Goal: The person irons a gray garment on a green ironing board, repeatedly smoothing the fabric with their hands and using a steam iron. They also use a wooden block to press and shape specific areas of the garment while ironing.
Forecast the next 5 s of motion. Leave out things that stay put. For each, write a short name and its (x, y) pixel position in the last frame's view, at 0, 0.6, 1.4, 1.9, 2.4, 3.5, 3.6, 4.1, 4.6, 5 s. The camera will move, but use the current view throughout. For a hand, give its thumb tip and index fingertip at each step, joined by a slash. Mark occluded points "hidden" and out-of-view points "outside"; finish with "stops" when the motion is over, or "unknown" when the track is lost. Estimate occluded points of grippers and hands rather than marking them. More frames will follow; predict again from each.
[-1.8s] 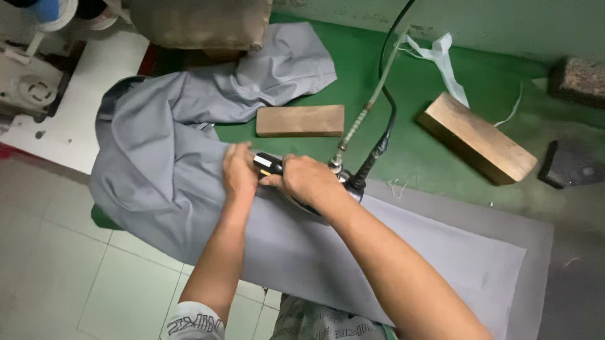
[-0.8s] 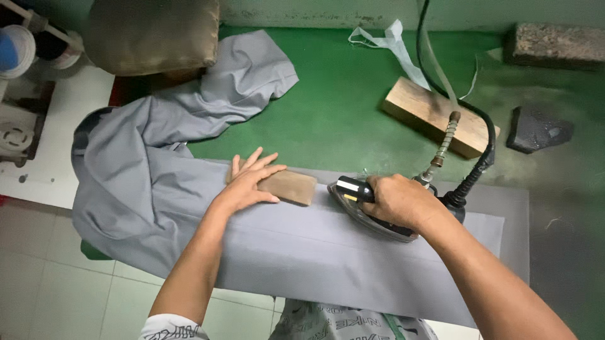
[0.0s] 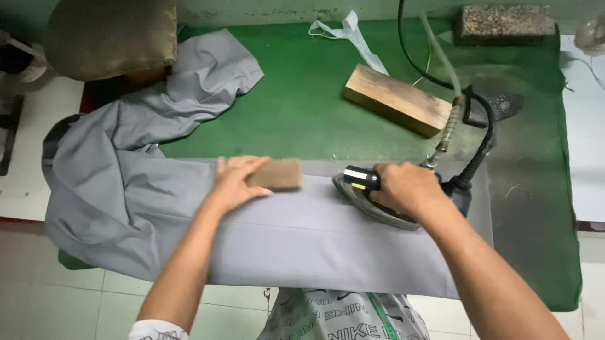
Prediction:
black steam iron: (399, 196) (403, 193) (316, 190) (330, 194) (374, 193) (460, 187) (452, 188) (461, 192) (422, 214) (424, 245)
small flat wooden block: (261, 174) (285, 184) (229, 173) stops
left hand: (271, 196)/(272, 160) (289, 201)/(293, 168) (370, 272)/(359, 235) (449, 238)/(437, 211) (479, 241)/(454, 212) (487, 301)/(476, 251) (486, 304)/(476, 250) (468, 309)/(474, 271) (443, 318)/(445, 300) (330, 254)/(316, 222)
right hand: (370, 195)/(379, 184) (366, 198)/(383, 183) (272, 191)/(303, 188) (291, 206)/(316, 189) (334, 209)/(357, 188) (424, 202)/(434, 183) (426, 194)/(428, 185) (446, 196)/(441, 190) (403, 226)/(418, 219) (412, 261)/(414, 252)

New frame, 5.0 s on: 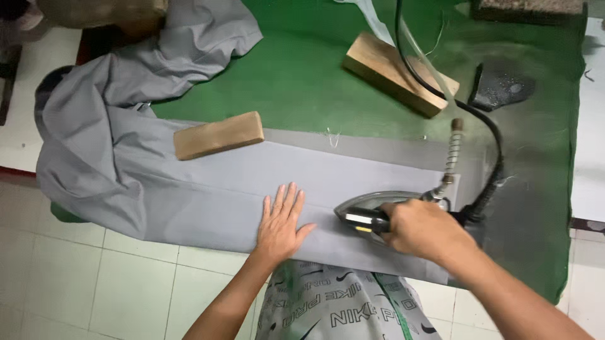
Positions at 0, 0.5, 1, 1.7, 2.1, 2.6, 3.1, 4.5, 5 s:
black steam iron: (405, 221) (362, 216) (436, 181) (336, 160) (325, 158) (326, 159) (312, 152) (308, 156) (281, 154)
small flat wooden block: (218, 136) (218, 136) (218, 136) (218, 136) (216, 135) (221, 146) (219, 137) (209, 117) (193, 159)
left hand: (313, 225)/(302, 192) (280, 204)/(266, 180) (324, 176)/(316, 147) (278, 167)/(273, 143) (233, 151)/(230, 112) (228, 164)/(238, 131) (236, 155)/(232, 120) (230, 126)/(204, 103) (212, 151)/(187, 139)
right hand: (390, 236)/(394, 227) (349, 225)/(353, 223) (416, 187)/(419, 169) (315, 159)/(321, 152) (303, 155)/(311, 151) (305, 154)/(312, 151) (289, 146)/(297, 144) (263, 156)/(287, 142) (235, 138)/(266, 143)

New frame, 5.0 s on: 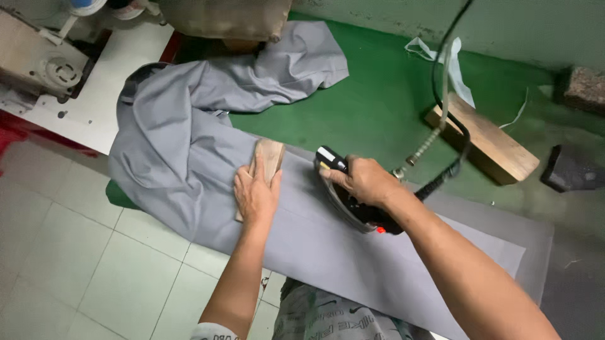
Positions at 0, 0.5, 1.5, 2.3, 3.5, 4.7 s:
black steam iron: (361, 195) (331, 191) (444, 231) (445, 230) (378, 201) (389, 206)
small flat wooden block: (261, 178) (259, 178) (289, 180) (321, 179) (329, 134) (329, 134)
left hand: (280, 174)/(259, 157) (268, 169)/(258, 159) (302, 195)/(301, 161) (325, 199)/(343, 169) (304, 178)/(298, 156) (323, 191)/(321, 165)
right hand: (322, 171)/(344, 181) (293, 164)/(317, 170) (417, 224)/(423, 213) (419, 226)/(421, 213) (349, 195)/(358, 186) (368, 200)/(372, 189)

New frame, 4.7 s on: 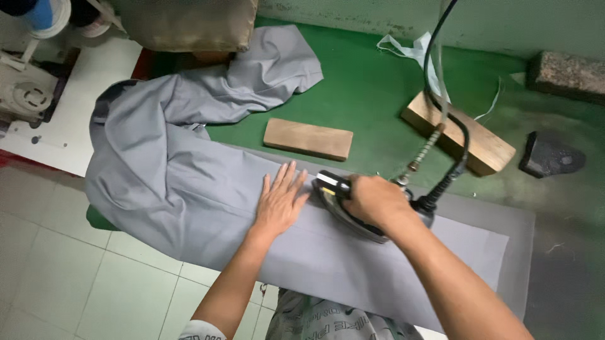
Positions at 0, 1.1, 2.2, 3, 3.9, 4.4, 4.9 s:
black steam iron: (371, 208) (327, 189) (312, 181) stops
left hand: (307, 195)/(303, 169) (270, 176)/(268, 162) (260, 180)/(249, 157) (260, 182)/(251, 157) stops
right hand: (349, 203)/(353, 192) (303, 179)/(309, 179) (293, 170)/(296, 170) stops

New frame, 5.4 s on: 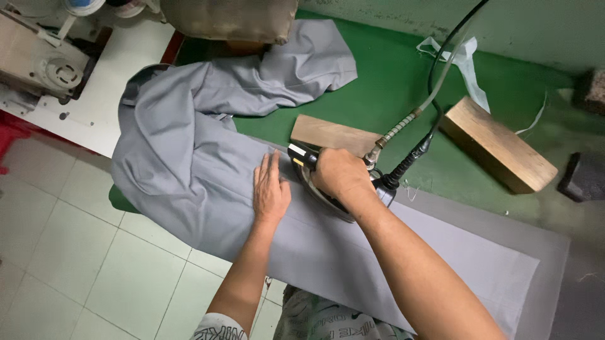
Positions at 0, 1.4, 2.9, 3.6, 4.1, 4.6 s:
black steam iron: (341, 184) (418, 222) (546, 272) (544, 269) (522, 263) (429, 229)
small flat wooden block: (337, 139) (325, 140) (407, 215) (351, 189) (322, 177) (312, 171)
left hand: (280, 180)/(276, 153) (316, 156)/(334, 129) (387, 228)/(411, 196) (339, 208)/(354, 171) (314, 195)/(325, 160) (303, 187)/(314, 153)
right hand: (322, 172)/(326, 171) (394, 216)/(400, 204) (530, 273)/(532, 265) (523, 266)/(525, 258) (500, 261)/(502, 249) (381, 212)/(402, 210)

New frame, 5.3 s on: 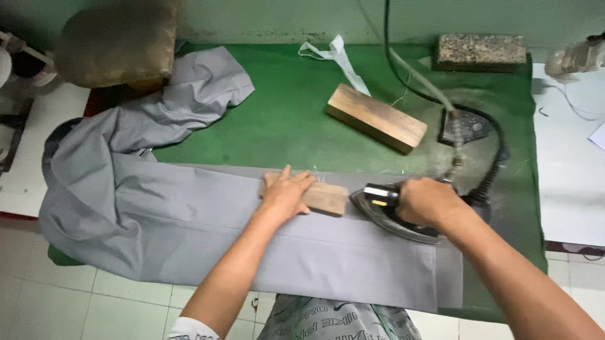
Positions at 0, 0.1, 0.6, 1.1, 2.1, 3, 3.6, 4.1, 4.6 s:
black steam iron: (416, 211) (438, 214) (499, 241) (514, 245) (306, 191) (249, 183) (338, 201) (344, 198) (350, 225)
small flat wooden block: (304, 194) (322, 195) (385, 202) (387, 204) (233, 139) (225, 138) (232, 140) (229, 182) (234, 181)
left hand: (307, 212)/(313, 179) (323, 214)/(330, 181) (384, 222)/(391, 186) (379, 223)/(394, 189) (234, 154)/(230, 132) (211, 183)/(202, 167) (237, 159)/(229, 127) (232, 200)/(241, 171) (232, 199)/(237, 168)
right hand: (403, 206)/(409, 209) (424, 210)/(427, 211) (490, 230)/(498, 236) (503, 235)/(510, 232) (285, 187)/(291, 184) (229, 175)/(236, 177) (322, 199)/(326, 198) (327, 194)/(333, 191) (334, 213)/(339, 214)

